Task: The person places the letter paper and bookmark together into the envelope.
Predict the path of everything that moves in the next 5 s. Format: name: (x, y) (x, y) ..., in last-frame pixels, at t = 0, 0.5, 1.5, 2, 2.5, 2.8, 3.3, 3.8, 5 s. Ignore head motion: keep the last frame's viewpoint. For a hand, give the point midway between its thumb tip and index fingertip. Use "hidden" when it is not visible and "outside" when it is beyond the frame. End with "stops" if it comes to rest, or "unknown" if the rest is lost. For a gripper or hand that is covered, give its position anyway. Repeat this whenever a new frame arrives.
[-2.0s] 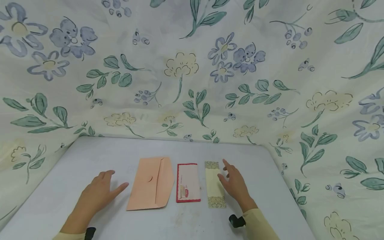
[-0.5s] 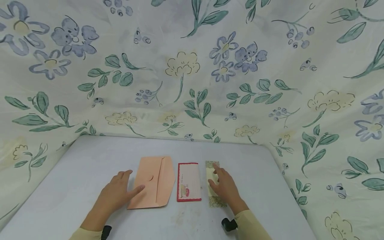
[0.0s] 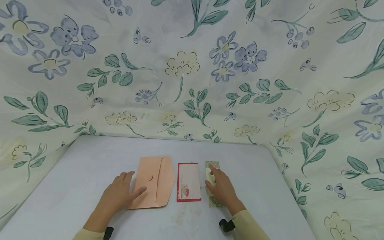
left hand: (131, 179) (133, 180) (139, 180) (141, 181) (144, 181) (145, 182) stops
right hand: (198, 172) (195, 172) (190, 174) (188, 175) (187, 174) (186, 175) (184, 175) (183, 175) (179, 175)

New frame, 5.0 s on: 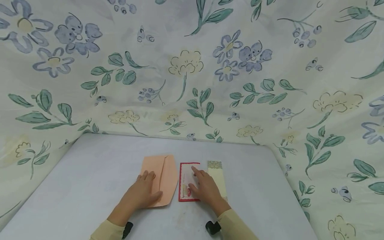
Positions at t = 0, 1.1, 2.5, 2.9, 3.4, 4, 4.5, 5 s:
left hand: (149, 183) (151, 182) (155, 180) (159, 183) stops
right hand: (181, 175) (171, 176) (166, 180) stops

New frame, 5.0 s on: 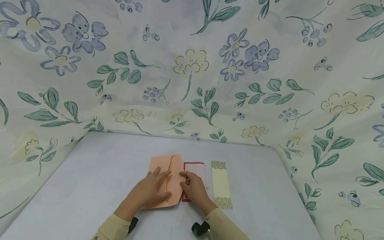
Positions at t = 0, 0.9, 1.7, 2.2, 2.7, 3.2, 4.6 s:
red-bordered letter paper: (195, 172) (195, 172) (195, 172) (195, 172) (195, 172) (195, 172) (192, 181)
right hand: (171, 177) (173, 176) (180, 173) (186, 171) (189, 170) stops

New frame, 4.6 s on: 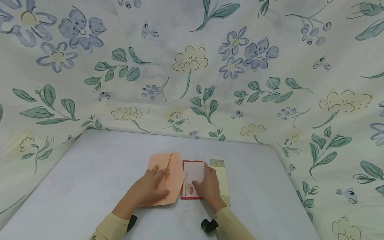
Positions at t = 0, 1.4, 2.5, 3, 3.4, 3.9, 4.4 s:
red-bordered letter paper: (193, 179) (194, 178) (197, 176) (197, 176) stops

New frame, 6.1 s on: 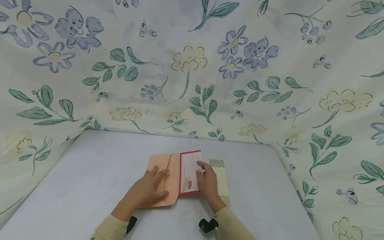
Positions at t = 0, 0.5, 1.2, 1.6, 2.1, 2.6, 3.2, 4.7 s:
red-bordered letter paper: (191, 173) (189, 173) (182, 177) (180, 178) (179, 179) (178, 179) (175, 179) (172, 180)
right hand: (188, 165) (186, 166) (180, 170) (176, 171) (174, 171) (176, 172) (173, 171) (167, 173)

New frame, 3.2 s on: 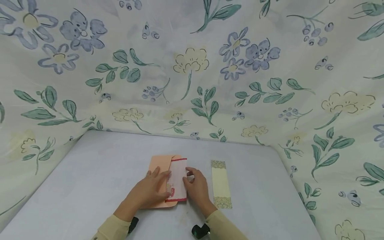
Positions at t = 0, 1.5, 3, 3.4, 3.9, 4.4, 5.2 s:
right hand: (175, 172) (168, 174) (161, 175) (167, 174) (173, 174) (180, 173) (189, 172)

